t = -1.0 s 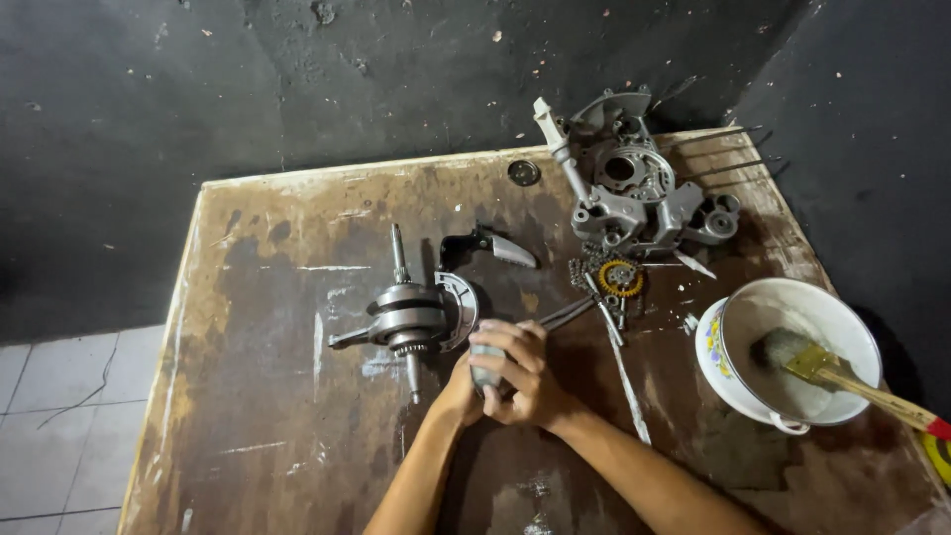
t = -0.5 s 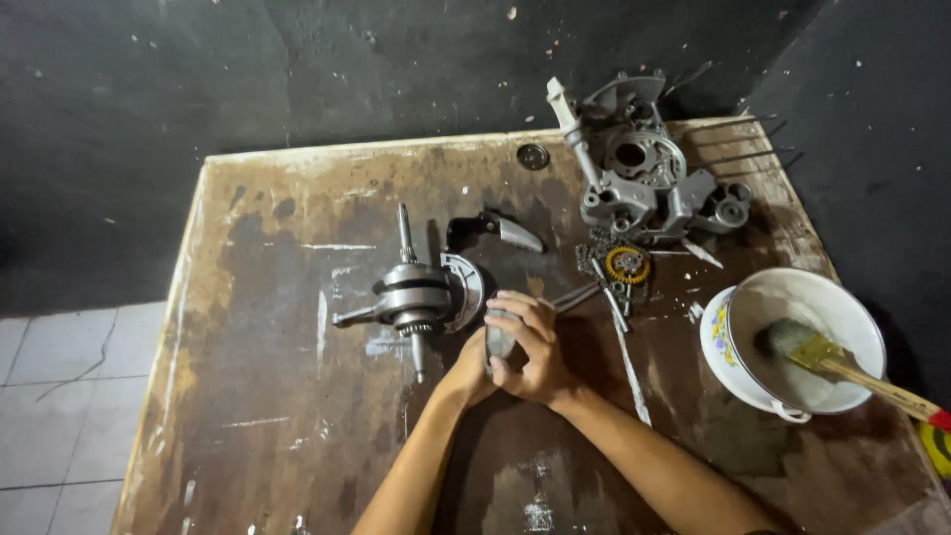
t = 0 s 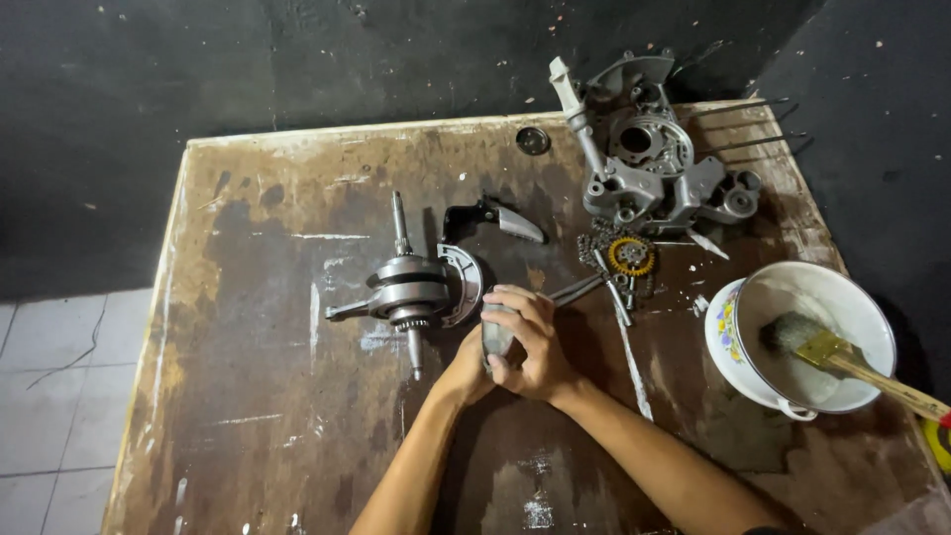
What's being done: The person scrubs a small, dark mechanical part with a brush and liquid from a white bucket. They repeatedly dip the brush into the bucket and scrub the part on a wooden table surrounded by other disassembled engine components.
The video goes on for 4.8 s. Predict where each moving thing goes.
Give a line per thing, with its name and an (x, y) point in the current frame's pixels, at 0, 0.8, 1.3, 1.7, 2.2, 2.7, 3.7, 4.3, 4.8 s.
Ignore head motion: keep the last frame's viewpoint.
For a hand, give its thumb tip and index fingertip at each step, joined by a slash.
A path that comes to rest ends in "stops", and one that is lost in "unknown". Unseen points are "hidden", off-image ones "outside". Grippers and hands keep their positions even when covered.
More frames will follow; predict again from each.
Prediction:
dark curved brake shoe: (496, 339) (502, 337) (500, 335) (491, 346) (497, 340) (501, 325) (502, 323) (497, 318) (496, 326)
small gray sandpaper piece: (498, 328) (505, 324) (499, 355) (493, 339) (506, 317) (516, 296) hidden hidden (508, 300)
left hand: (498, 324)/(516, 318) (495, 318)/(512, 321) (500, 327)/(524, 319) (490, 315)/(516, 313) (496, 318)/(516, 315) (501, 310)/(518, 317) (497, 305)/(518, 300) stops
right hand: (488, 357)/(488, 315) (492, 357)/(498, 316) (492, 365)/(487, 352) (495, 351)/(492, 332) (497, 337)/(494, 307) (510, 320)/(503, 286) (510, 311)/(500, 279) (512, 314)/(509, 280) (516, 329)/(500, 293)

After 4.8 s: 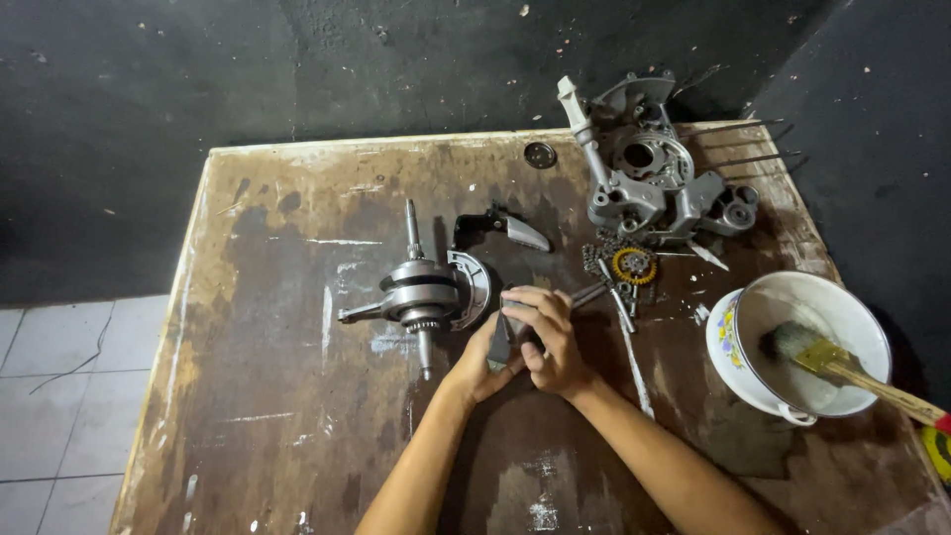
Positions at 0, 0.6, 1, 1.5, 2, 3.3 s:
right hand: (524, 337)/(508, 303) (519, 342)/(515, 293) (517, 358)/(508, 308) (514, 343)/(505, 302) (520, 328)/(508, 289) (529, 314)/(515, 289)

